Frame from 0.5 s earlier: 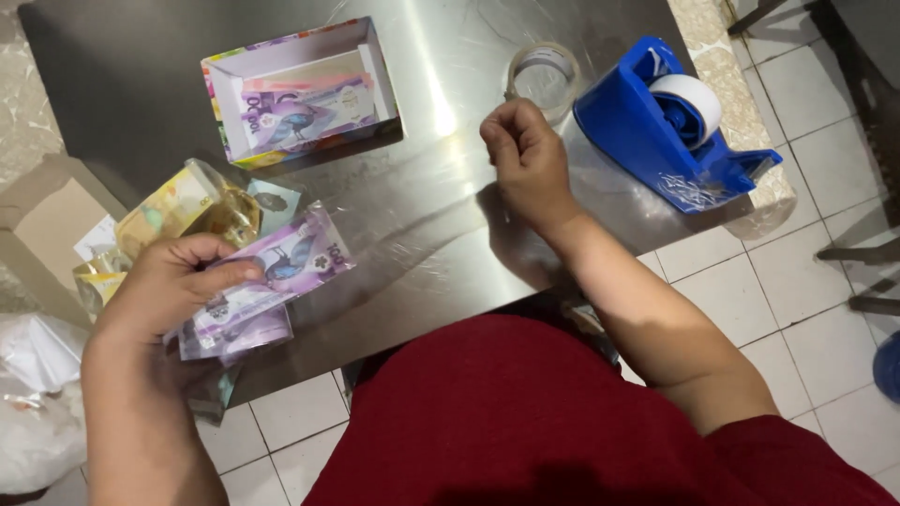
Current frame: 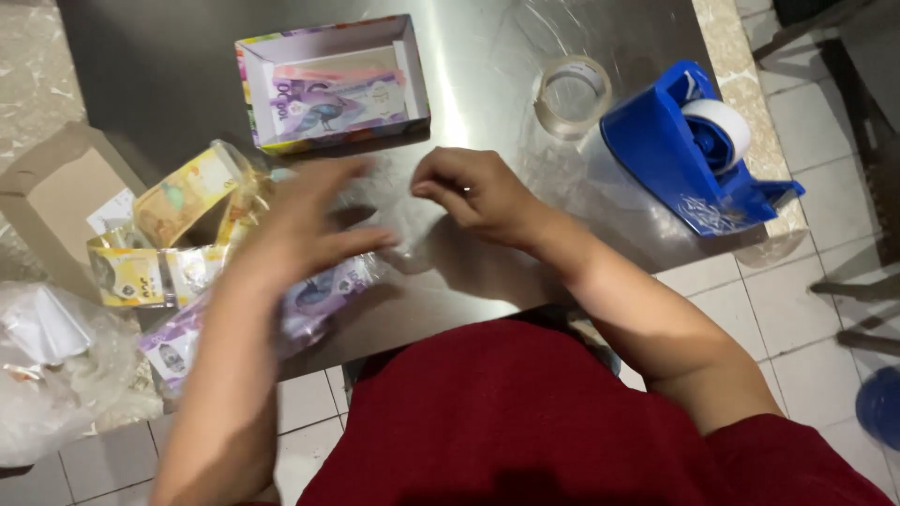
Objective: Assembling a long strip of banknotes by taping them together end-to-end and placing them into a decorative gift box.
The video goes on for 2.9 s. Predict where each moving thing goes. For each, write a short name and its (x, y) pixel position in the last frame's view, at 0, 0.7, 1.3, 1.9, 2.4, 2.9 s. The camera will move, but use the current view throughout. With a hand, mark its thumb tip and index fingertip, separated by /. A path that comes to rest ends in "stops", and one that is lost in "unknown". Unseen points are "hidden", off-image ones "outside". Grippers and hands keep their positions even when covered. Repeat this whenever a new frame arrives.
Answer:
purple 100 banknote: (337, 107) (326, 106) (403, 24) (481, 84) (464, 81) (455, 81)
clear plastic sleeve: (404, 218) (396, 235) (409, 225) (419, 251) stops
left hand: (379, 237)/(368, 170) (395, 220)/(401, 208) (394, 194)/(402, 183) (448, 204)/(431, 183) (450, 206)/(426, 181) (441, 210)/(427, 189)
right hand: (414, 180)/(415, 184) (379, 89)/(365, 77) (432, 89)/(444, 86) (490, 136)/(498, 125) (468, 145)/(476, 132) (475, 150)/(484, 139)

